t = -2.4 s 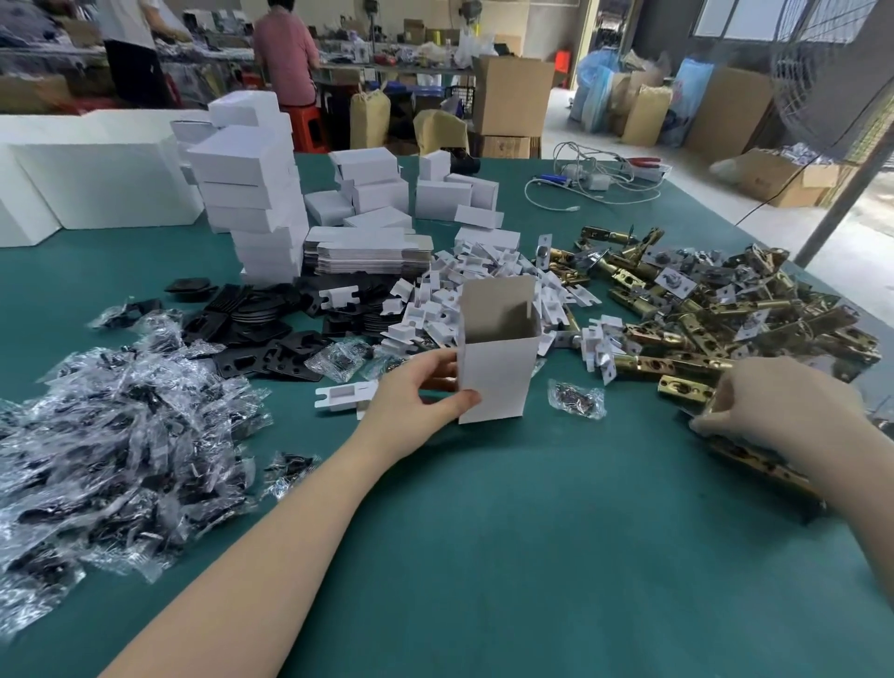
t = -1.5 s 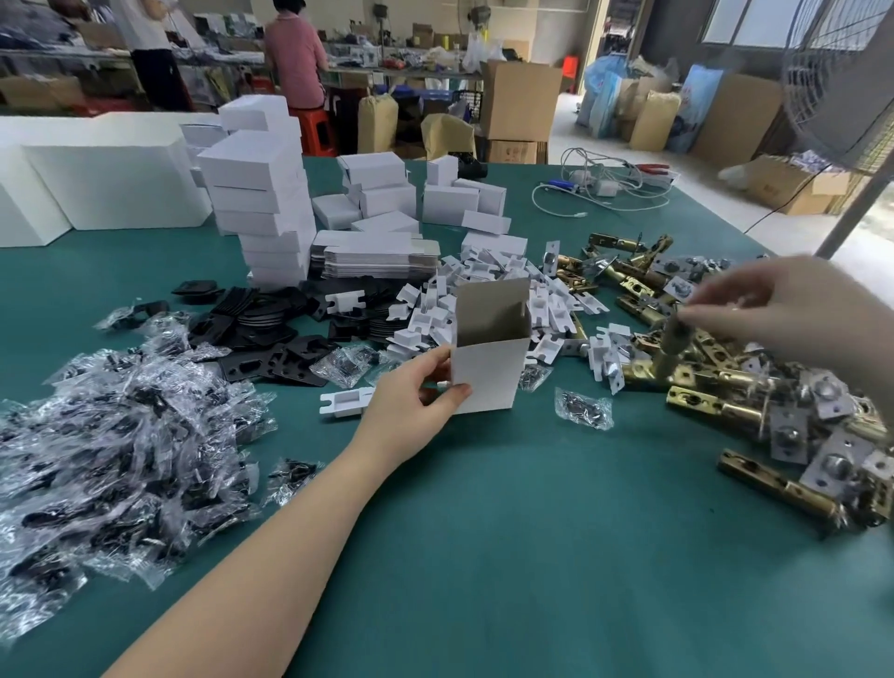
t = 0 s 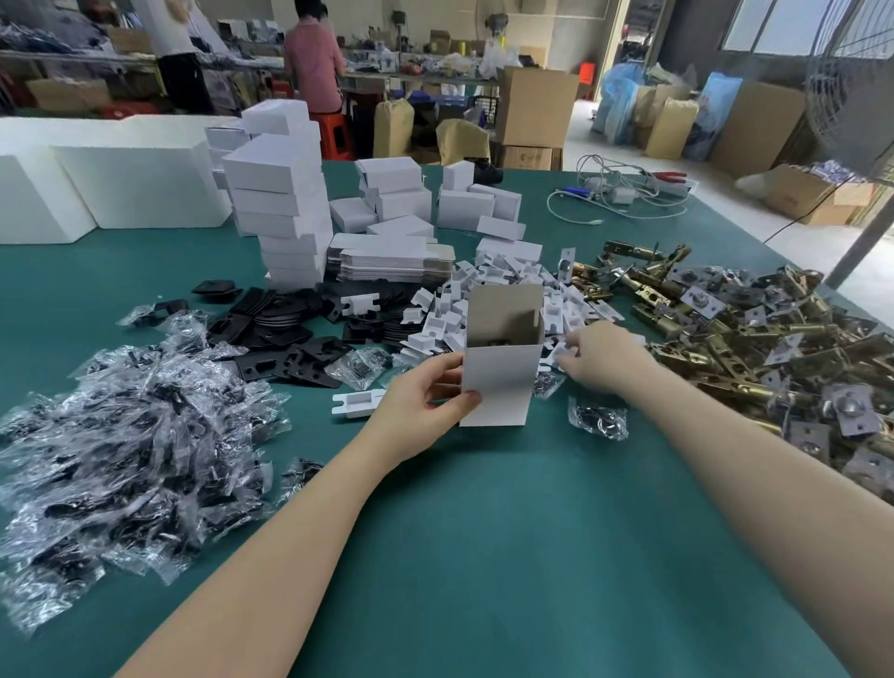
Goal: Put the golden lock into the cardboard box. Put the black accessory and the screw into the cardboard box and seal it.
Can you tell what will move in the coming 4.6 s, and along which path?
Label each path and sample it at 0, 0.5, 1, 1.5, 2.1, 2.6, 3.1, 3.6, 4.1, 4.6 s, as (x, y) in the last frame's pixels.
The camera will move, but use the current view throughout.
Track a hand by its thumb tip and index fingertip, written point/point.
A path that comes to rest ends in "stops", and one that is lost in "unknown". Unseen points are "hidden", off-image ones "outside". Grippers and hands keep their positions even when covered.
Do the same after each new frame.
white plastic insert: hidden (559, 357) (563, 347) (558, 348) (533, 310) hidden hidden hidden hidden hidden
black strike plate: hidden hidden hidden hidden hidden hidden hidden (329, 343) (342, 297) (348, 310)
left hand: (473, 395)/(475, 360) (474, 394)/(477, 356) (475, 394)/(477, 357) (474, 395)/(476, 358) (477, 394)/(478, 359) (476, 397)/(472, 358) (459, 362)/(468, 333) (350, 356)/(315, 336) (362, 297)/(350, 285) (354, 337)/(358, 297)
right hand: (566, 348)/(574, 351) (550, 368)/(555, 353) (571, 343)/(562, 349) (564, 340)/(563, 339) (539, 276)/(526, 271) (523, 304)/(511, 297) (481, 382)/(503, 361) (484, 394)/(507, 344) stops

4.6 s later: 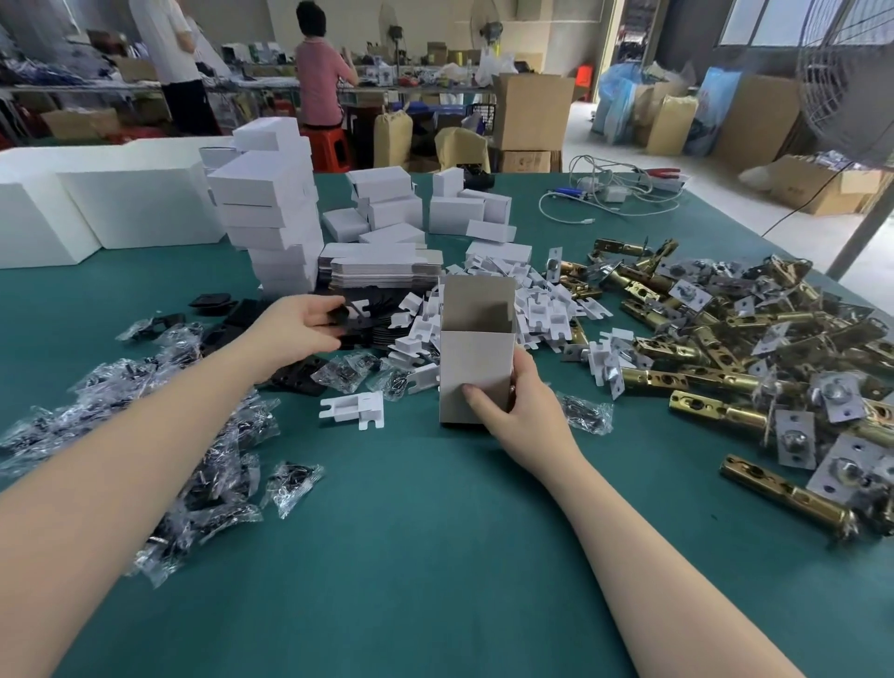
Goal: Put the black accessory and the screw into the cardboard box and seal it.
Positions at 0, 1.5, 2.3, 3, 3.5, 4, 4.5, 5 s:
white cardboard box: (476, 361) (476, 362) (459, 365) stops
small clear bag of screws: (585, 414) (585, 414) (585, 414) (504, 295) (447, 327) (460, 321) hidden hidden
left hand: (341, 343)/(345, 304) (491, 317)/(487, 333) (462, 402)/(451, 359) (461, 403)/(453, 363) (461, 404)/(454, 366) (463, 404)/(454, 361) (457, 377)/(448, 345) (429, 354)/(445, 328)
right hand: (468, 390)/(491, 347) (466, 379)/(487, 346) (495, 405)/(513, 342) (536, 288)/(524, 276) (469, 337)/(456, 315) (471, 298)/(459, 294) (477, 306)/(476, 285) (489, 344)/(478, 334)

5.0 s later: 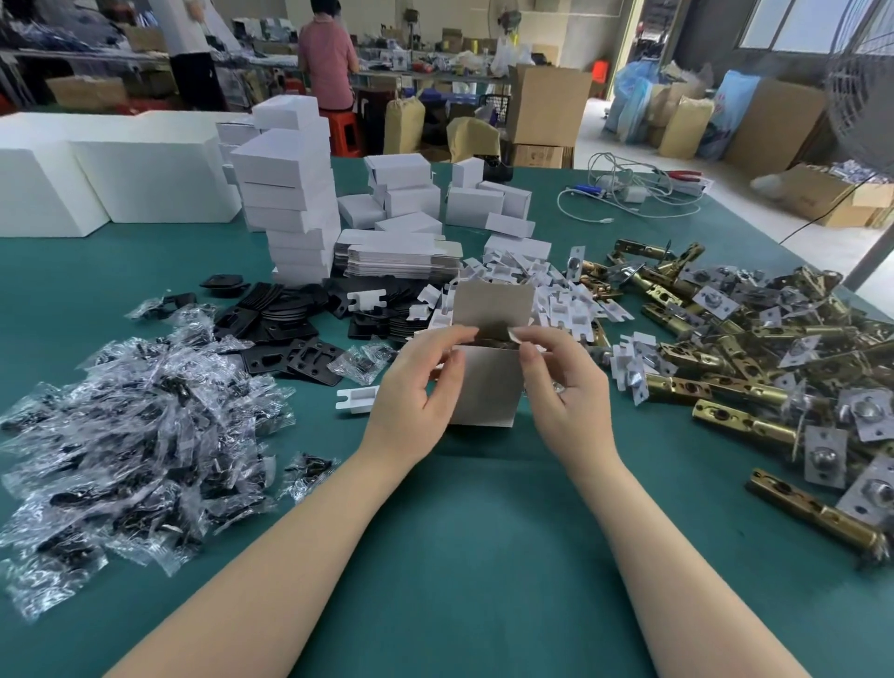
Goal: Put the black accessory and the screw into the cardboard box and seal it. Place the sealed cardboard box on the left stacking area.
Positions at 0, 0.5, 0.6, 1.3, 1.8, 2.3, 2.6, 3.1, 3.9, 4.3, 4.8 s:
white cardboard box: (487, 369) (490, 371) (488, 373) (486, 379) (486, 376) (486, 378) (488, 368) (495, 371) (128, 205) (217, 213) (244, 245)
left hand: (457, 351)/(474, 324) (468, 337)/(451, 294) (467, 331)/(466, 293) (463, 351)/(474, 329) (467, 337)/(475, 319) (464, 351)/(473, 338) (477, 374)/(458, 301) (483, 411)/(474, 363) (138, 220)/(136, 222) (221, 223)/(204, 241) (227, 245)/(217, 267)
right hand: (520, 344)/(510, 333) (511, 332)/(523, 303) (511, 330)/(518, 310) (503, 353)/(508, 334) (509, 336)/(510, 330) (507, 352)/(511, 348) (493, 381)/(511, 315) (486, 409)/(497, 372) (487, 403)/(484, 369) (490, 407)/(481, 386) (487, 404)/(477, 392)

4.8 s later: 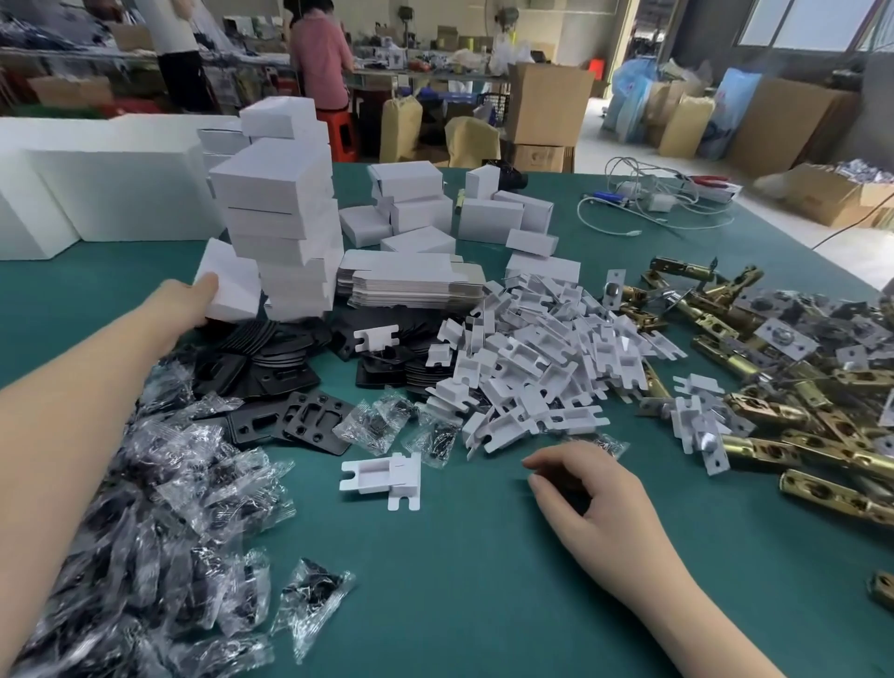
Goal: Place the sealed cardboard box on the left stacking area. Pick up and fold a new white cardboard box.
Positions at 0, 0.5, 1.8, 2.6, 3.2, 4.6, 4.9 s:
white cardboard box: (229, 280) (235, 274) (234, 303) stops
white cardboard box: (402, 263) (402, 263) (441, 265) (440, 154) (550, 407) (594, 422) (528, 415)
left hand: (212, 274)/(201, 298) (221, 270)/(195, 292) (428, 242)/(448, 224) (387, 205)/(395, 224) (528, 458)/(539, 384) (570, 437)/(547, 394) (491, 407)/(468, 368)
right hand: (532, 481)/(521, 469) (534, 483)/(522, 477) (529, 483)/(518, 481) (529, 480)/(522, 480) (567, 448)/(583, 398) (614, 436)/(589, 416) (557, 440)/(534, 414)

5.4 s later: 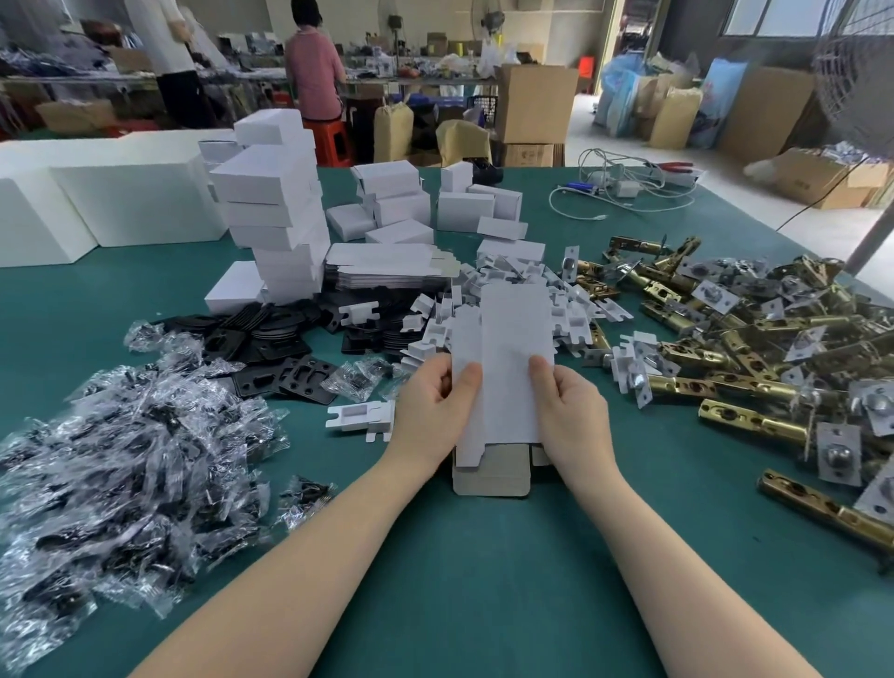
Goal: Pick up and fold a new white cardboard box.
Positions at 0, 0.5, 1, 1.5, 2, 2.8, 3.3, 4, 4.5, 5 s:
white cardboard box: (503, 375) (501, 376) (519, 351) (499, 356) (503, 361) (498, 337) (497, 376) (480, 381) stops
left hand: (475, 362)/(469, 381) (467, 357)/(458, 384) (509, 386)/(461, 321) (467, 361)/(479, 342) (481, 381)/(478, 354) (501, 393)/(497, 363) (512, 416)/(479, 322) (491, 419)/(476, 331) (498, 430)/(490, 336) (493, 432)/(486, 334)
right hand: (533, 355)/(545, 403) (539, 353)/(548, 404) (565, 342)/(546, 343) (503, 387)/(518, 344) (523, 390)/(522, 356) (508, 375)/(543, 352) (548, 352)/(545, 353) (524, 363)/(519, 330) (530, 361)/(540, 327) (534, 357)/(529, 329)

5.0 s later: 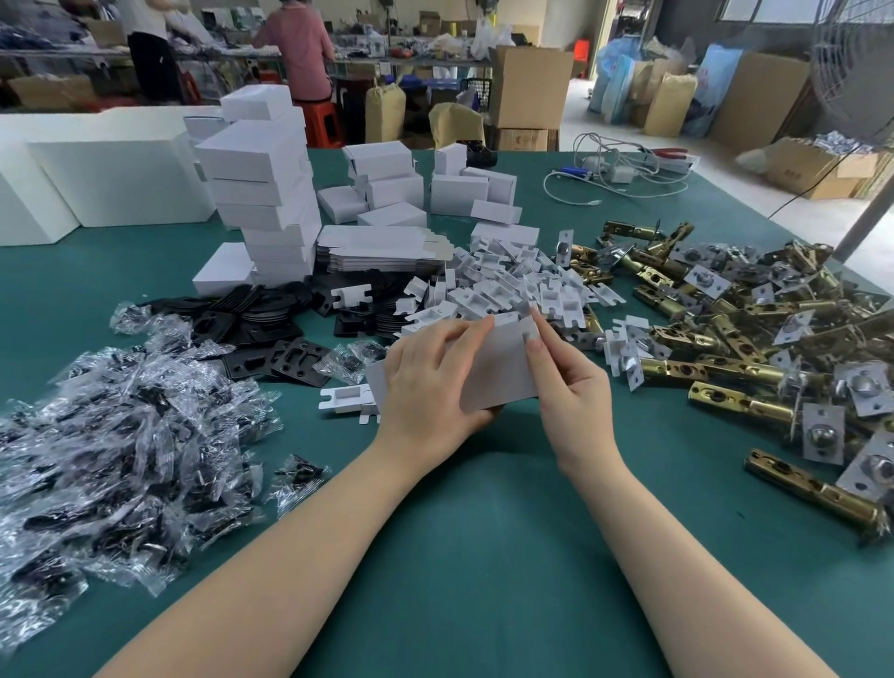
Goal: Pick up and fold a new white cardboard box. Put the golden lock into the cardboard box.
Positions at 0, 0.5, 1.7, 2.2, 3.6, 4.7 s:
white cardboard box: (478, 365) (479, 366) (454, 353) (474, 366) (498, 364) (501, 367)
golden lock latch: (675, 370) (675, 370) (675, 370) (675, 370) (675, 370) (632, 377)
left hand: (486, 414)/(480, 315) (487, 415)/(483, 317) (485, 384)/(442, 302) (488, 392)/(472, 317) (509, 382)/(493, 340) (511, 385)/(502, 346)
right hand: (527, 338)/(523, 310) (528, 337)/(523, 309) (489, 372)/(493, 322) (486, 373)/(509, 306) (698, 328)/(708, 340) (648, 371)/(668, 384)

